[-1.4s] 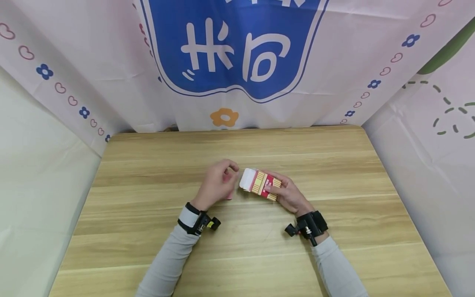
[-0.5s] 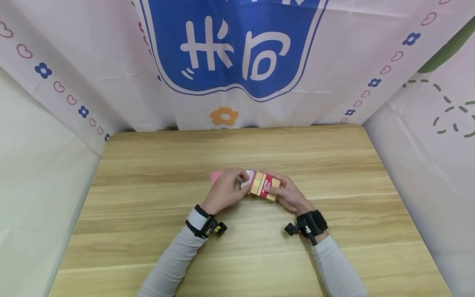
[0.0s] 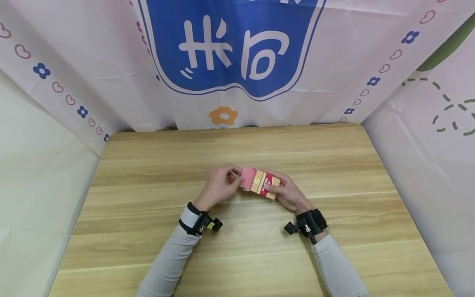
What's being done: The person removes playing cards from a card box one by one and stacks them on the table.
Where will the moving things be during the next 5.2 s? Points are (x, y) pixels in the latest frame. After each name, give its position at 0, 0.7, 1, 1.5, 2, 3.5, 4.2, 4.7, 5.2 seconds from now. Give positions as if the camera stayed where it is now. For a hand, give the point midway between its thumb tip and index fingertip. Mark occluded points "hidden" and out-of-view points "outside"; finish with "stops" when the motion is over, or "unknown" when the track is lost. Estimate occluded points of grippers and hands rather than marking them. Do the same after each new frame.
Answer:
pink-backed playing card: (249, 178) (233, 172) (223, 172) (221, 182) (220, 184) hidden (214, 183) stops
left hand: (236, 177) (218, 163) (210, 162) (213, 169) (213, 170) (232, 170) (244, 181) (243, 181) (235, 181)

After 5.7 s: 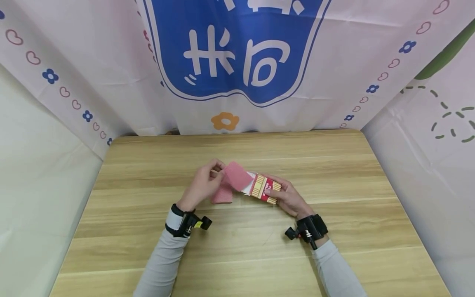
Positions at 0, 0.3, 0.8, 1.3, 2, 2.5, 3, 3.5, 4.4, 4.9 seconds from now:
pink-backed playing card: (237, 176) (227, 178) (221, 185) (222, 188) (213, 193) stops
pink-backed playing card: hidden hidden hidden hidden hidden hidden hidden hidden (231, 180) (215, 179)
left hand: (219, 171) (213, 168) (211, 172) (212, 174) (213, 175) (227, 173) (244, 186) (242, 187) (222, 174) (213, 167)

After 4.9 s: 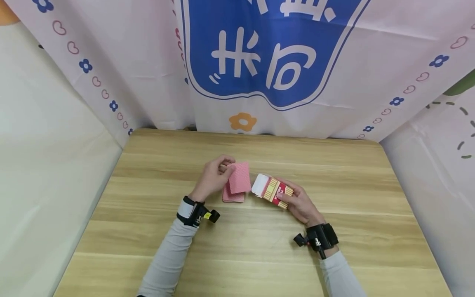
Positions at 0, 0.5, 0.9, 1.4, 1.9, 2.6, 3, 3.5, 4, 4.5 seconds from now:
pink-backed playing card: (239, 177) (234, 184) (232, 187) (230, 184) (230, 184) (230, 184) (230, 184) (230, 184) (230, 184) hidden
left hand: (229, 165) (228, 171) (225, 173) (226, 175) (226, 174) (250, 180) (256, 189) (256, 190) (253, 190) (244, 182)

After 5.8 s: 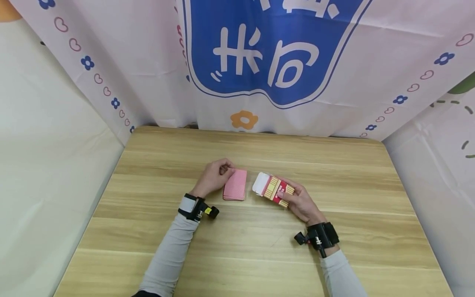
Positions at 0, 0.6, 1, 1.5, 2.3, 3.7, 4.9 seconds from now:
pink-backed playing card: hidden hidden hidden hidden hidden (260, 178) (240, 186)
left hand: (228, 169) (227, 172) (227, 173) (228, 172) (256, 190) (236, 170) (226, 171)

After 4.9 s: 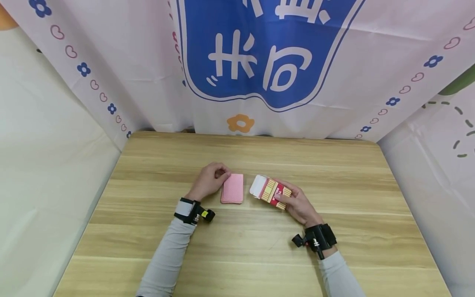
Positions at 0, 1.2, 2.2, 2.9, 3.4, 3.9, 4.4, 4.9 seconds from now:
pink-backed playing card: hidden hidden hidden (263, 186) (259, 184) (253, 178) (235, 180) (236, 188)
left hand: (223, 174) (223, 174) (254, 187) (253, 187) (246, 181) (233, 169) (224, 168) (228, 175)

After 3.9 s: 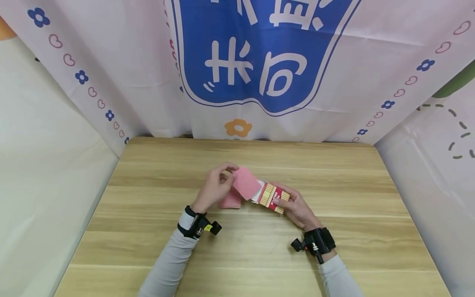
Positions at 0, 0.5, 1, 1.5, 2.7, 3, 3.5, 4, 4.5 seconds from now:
pink-backed playing card: (246, 183) (230, 185) (231, 193) stops
left hand: (231, 173) (222, 172) (226, 179) (227, 180) (228, 179) (233, 178) (251, 191) (252, 194) (246, 189)

